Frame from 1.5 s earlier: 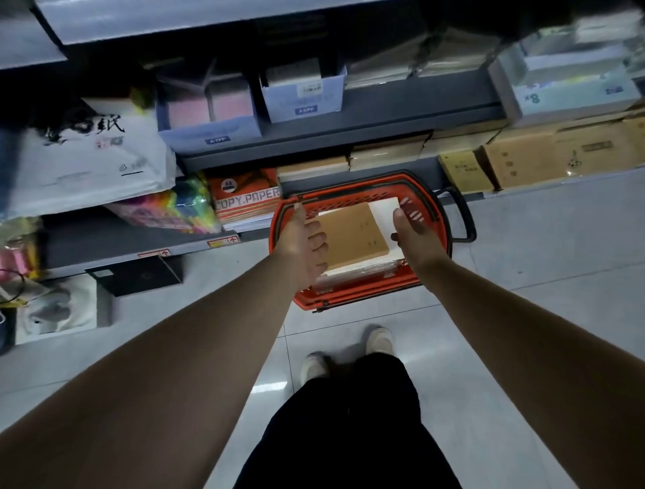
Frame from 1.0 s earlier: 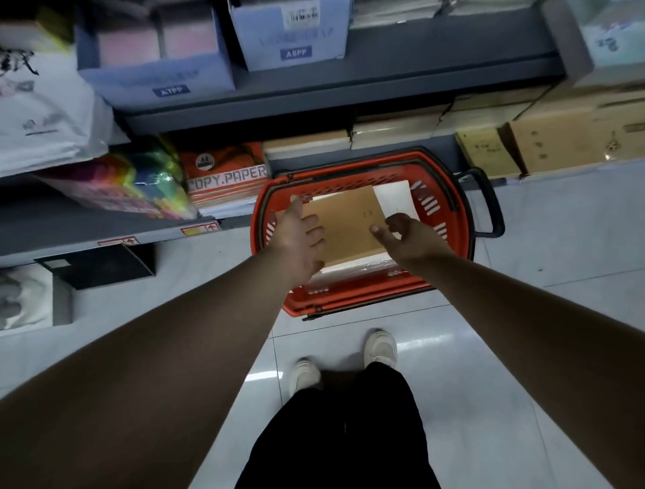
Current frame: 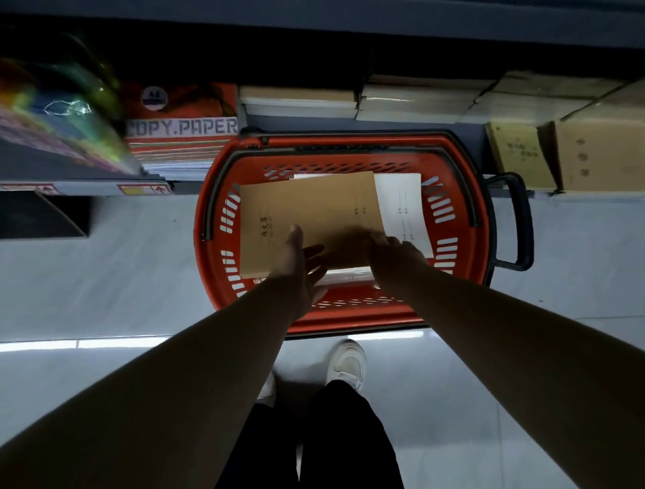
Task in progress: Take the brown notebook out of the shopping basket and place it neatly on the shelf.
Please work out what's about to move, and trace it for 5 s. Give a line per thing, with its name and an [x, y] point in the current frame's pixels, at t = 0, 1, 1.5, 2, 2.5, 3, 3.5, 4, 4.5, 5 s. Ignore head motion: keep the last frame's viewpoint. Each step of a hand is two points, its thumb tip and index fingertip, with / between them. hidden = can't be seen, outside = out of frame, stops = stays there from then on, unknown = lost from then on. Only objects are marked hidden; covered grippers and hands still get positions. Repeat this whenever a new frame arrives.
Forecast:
brown kraft notebook: [312, 222] [308, 216] [360, 233] [481, 171] hidden hidden hidden hidden hidden hidden
left hand: [298, 224]/[323, 246] [335, 230]/[339, 225] [328, 243]/[333, 243] [318, 198]/[331, 181] unknown
right hand: [376, 262]/[364, 235] [373, 254]/[368, 239] [431, 223]/[422, 221] [579, 252]/[577, 242] unknown

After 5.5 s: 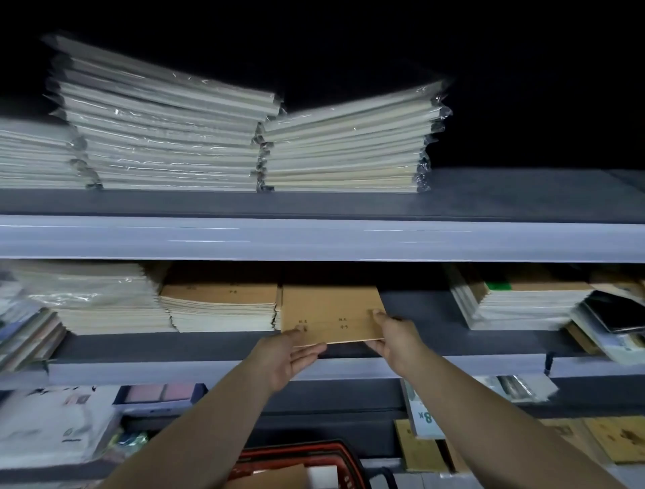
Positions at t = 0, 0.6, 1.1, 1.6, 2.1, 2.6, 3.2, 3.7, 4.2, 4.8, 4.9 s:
brown kraft notebook: [331, 300] [327, 289] stops
brown kraft notebook: [270, 480] [270, 480] [270, 480] [270, 480] [270, 480] [270, 480] [270, 480] [270, 480] [270, 480] [270, 480] outside
left hand: [307, 332]/[312, 333] [295, 303]/[305, 313] [291, 297]/[305, 319] [265, 302]/[298, 311] [227, 334]/[272, 343] [195, 450]/[252, 447] outside outside [207, 488]/outside outside outside
right hand: [371, 312]/[370, 316] [366, 312]/[355, 325] [363, 306]/[351, 325] [353, 300]/[326, 324] [345, 339]/[312, 360] [354, 459]/[317, 469] outside outside outside outside outside

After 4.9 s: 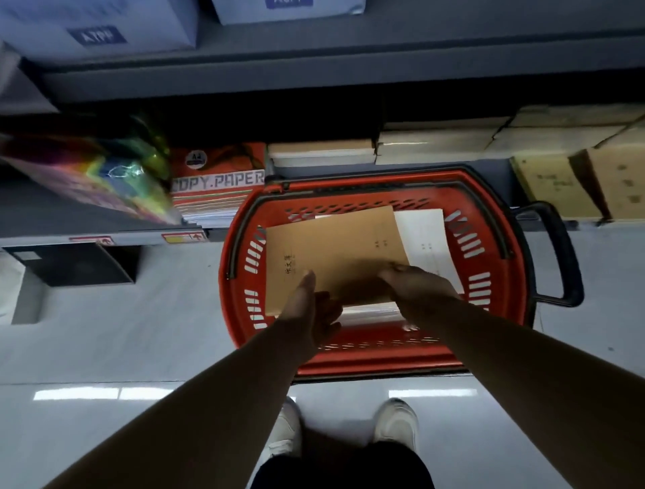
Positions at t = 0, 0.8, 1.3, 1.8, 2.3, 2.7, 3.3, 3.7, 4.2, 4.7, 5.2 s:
brown kraft notebook: [336, 257] [324, 279] [340, 297] [378, 255] [510, 130] hidden hidden hidden hidden hidden hidden
left hand: [313, 272]/[334, 295] [330, 270]/[342, 286] [327, 317]/[328, 310] [330, 246]/[322, 251] unknown
right hand: [376, 276]/[379, 279] [388, 288]/[377, 278] [426, 275]/[430, 276] [468, 294]/[461, 288] unknown

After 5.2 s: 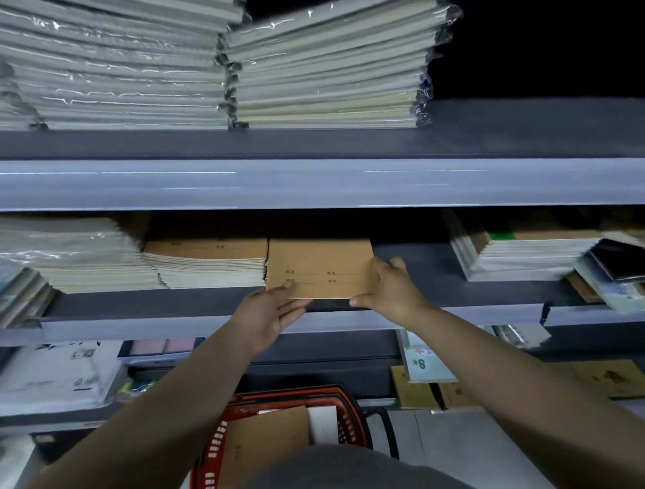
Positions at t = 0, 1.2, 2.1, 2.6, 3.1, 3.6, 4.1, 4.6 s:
brown kraft notebook: [321, 257] [318, 245] stops
left hand: [294, 287]/[297, 286] [286, 256]/[300, 273] [205, 307]/[256, 311] [188, 424]/[241, 413] [172, 487]/[223, 475] [174, 465]/[210, 473] [203, 444]/[232, 450] [238, 458]/[255, 474]
right hand: [348, 301]/[366, 269] [341, 267]/[359, 249] [364, 330]/[353, 333] [375, 436]/[369, 414] outside outside/[287, 478] [284, 454]/[293, 462] [287, 469]/[292, 457]

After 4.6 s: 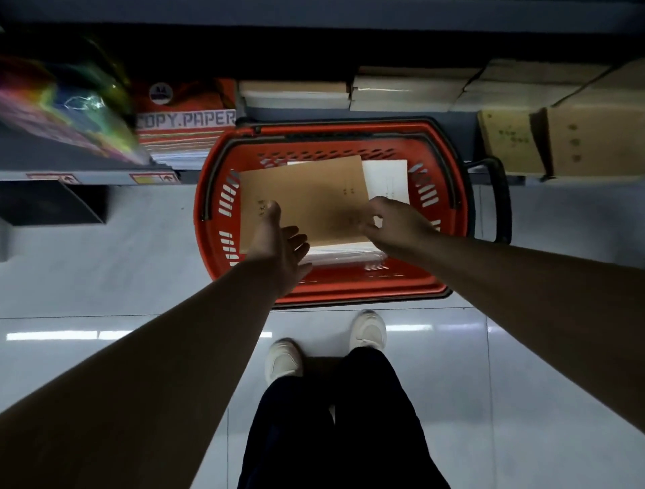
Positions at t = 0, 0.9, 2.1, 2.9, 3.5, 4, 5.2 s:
brown kraft notebook: [305, 204] [303, 204] [335, 196] hidden hidden hidden hidden
left hand: [276, 200]/[301, 228] [319, 236]/[331, 245] [329, 216]/[329, 202] unknown
right hand: [357, 221]/[361, 209] [354, 234]/[357, 219] [417, 184]/[418, 191] unknown

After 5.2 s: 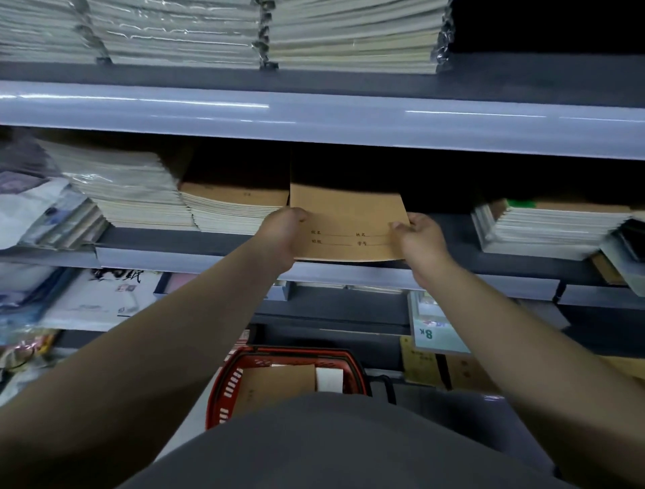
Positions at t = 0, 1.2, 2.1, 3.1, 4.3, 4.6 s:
brown kraft notebook: [348, 215] [343, 210] [336, 203] [336, 199] hidden hidden
left hand: [306, 217]/[308, 217] [313, 224]/[314, 225] [319, 212]/[324, 233] [287, 212]/[317, 228] [239, 340]/[264, 356] [254, 357]/[271, 369]
right hand: [396, 222]/[391, 213] [359, 239]/[387, 204] [353, 219]/[374, 199] [363, 215]/[389, 193] [283, 351]/[283, 363] [293, 367]/[294, 379]

